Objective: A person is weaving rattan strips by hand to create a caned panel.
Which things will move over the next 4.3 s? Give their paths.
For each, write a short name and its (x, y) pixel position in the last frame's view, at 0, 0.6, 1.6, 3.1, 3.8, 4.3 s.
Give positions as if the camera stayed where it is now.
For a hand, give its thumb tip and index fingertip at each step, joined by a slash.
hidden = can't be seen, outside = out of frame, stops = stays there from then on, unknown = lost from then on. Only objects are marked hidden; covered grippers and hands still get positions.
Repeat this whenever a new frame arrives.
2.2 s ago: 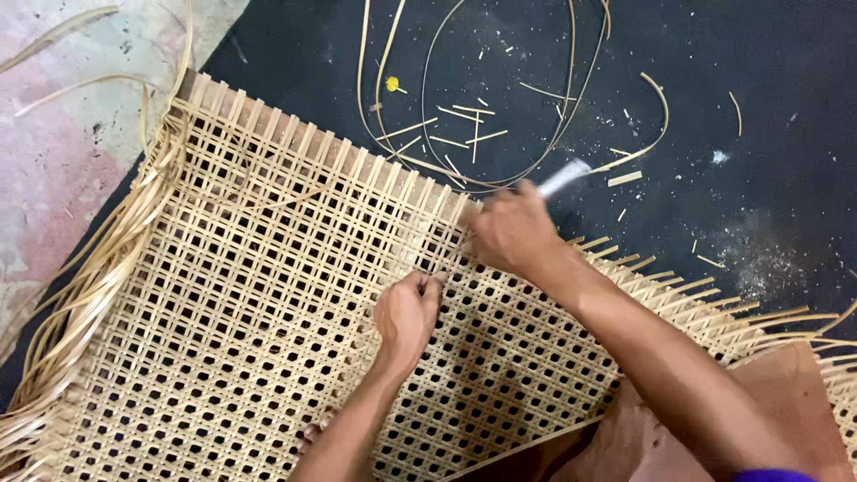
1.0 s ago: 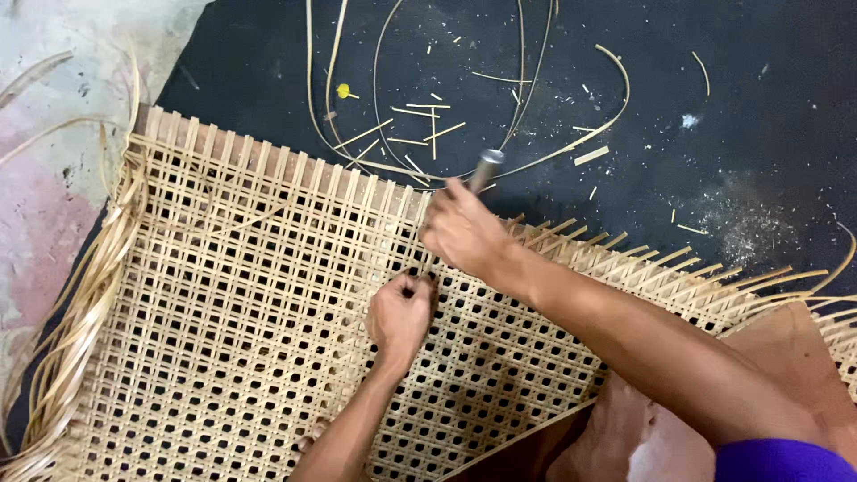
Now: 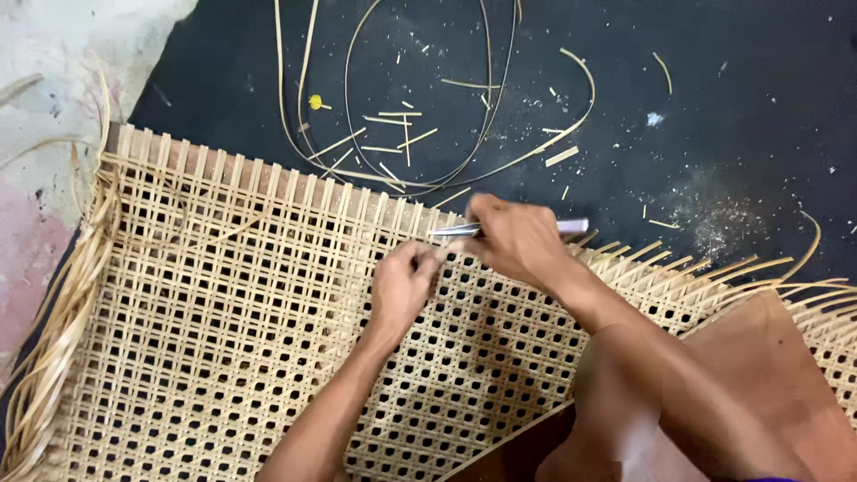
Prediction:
metal weaving tweezers: (509, 229) (491, 185) (487, 177) (567, 170) (360, 338) (363, 322)
long rattan strip: (301, 96) (301, 96) (301, 96) (301, 96) (295, 151) outside
left hand: (443, 259)/(442, 265) (427, 272)/(428, 286) (429, 262)/(417, 263) (340, 476)/(319, 436) (257, 423)/(279, 378) outside
right hand: (468, 234)/(478, 229) (457, 224)/(461, 221) (452, 228)/(463, 223) (524, 204)/(525, 190) (329, 361)/(334, 372) (347, 348)/(353, 346)

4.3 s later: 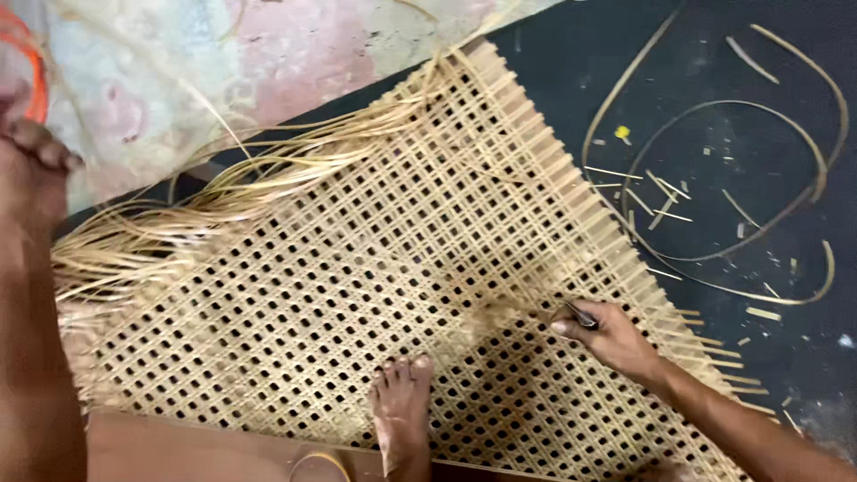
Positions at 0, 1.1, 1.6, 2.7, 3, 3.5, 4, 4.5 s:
metal weaving tweezers: (578, 315) (416, 248) (305, 237) (303, 201) (292, 203) (300, 216) (307, 230) (314, 196)
long rattan strip: (221, 123) (354, 240) (330, 254) (282, 240) (284, 234) (280, 232) (329, 249) (294, 231)
left hand: (19, 110)/(45, 116) outside (267, 264)/(279, 263) (227, 246)/(230, 248) (229, 244)/(235, 245) (231, 240)/(236, 239) (249, 248)/(255, 229) (234, 249)/(238, 251)
right hand: (550, 322)/(548, 323) (402, 260)/(414, 263) (301, 245)/(312, 247) (274, 214)/(274, 209) (245, 217)/(262, 216) (256, 212)/(274, 202) (283, 240)/(289, 251) (268, 208)/(283, 215)

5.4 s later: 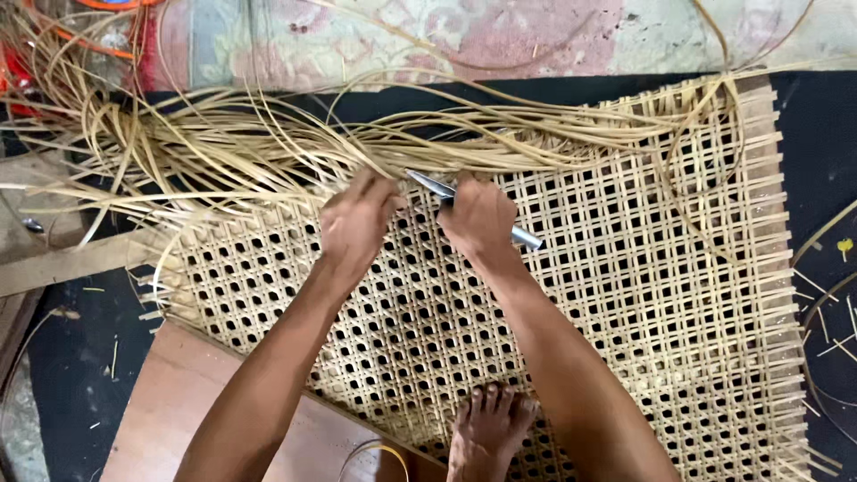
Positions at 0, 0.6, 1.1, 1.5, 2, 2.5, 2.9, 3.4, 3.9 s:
metal weaving tweezers: (473, 210) (552, 267) (528, 201) (552, 228) (489, 226) (598, 309) (578, 257) (547, 221) (565, 231)
long rattan strip: (404, 195) (520, 267) (426, 215) (453, 219) (452, 221) (537, 283) (448, 255) (450, 231) (466, 221)
left hand: (393, 206)/(392, 195) (495, 258)/(509, 243) (408, 236)/(409, 244) (445, 233)/(442, 231) (441, 225)/(436, 224) (515, 237)/(503, 251) (452, 282)/(454, 289) (428, 246)/(431, 254) (452, 241)/(451, 250)
right hand: (445, 197)/(459, 195) (535, 277)/(540, 275) (480, 204)/(472, 202) (494, 220)/(512, 208) (468, 221)/(476, 216) (581, 324)/(577, 318) (523, 262)/(531, 246) (502, 227)/(493, 220) (517, 237)/(518, 229)

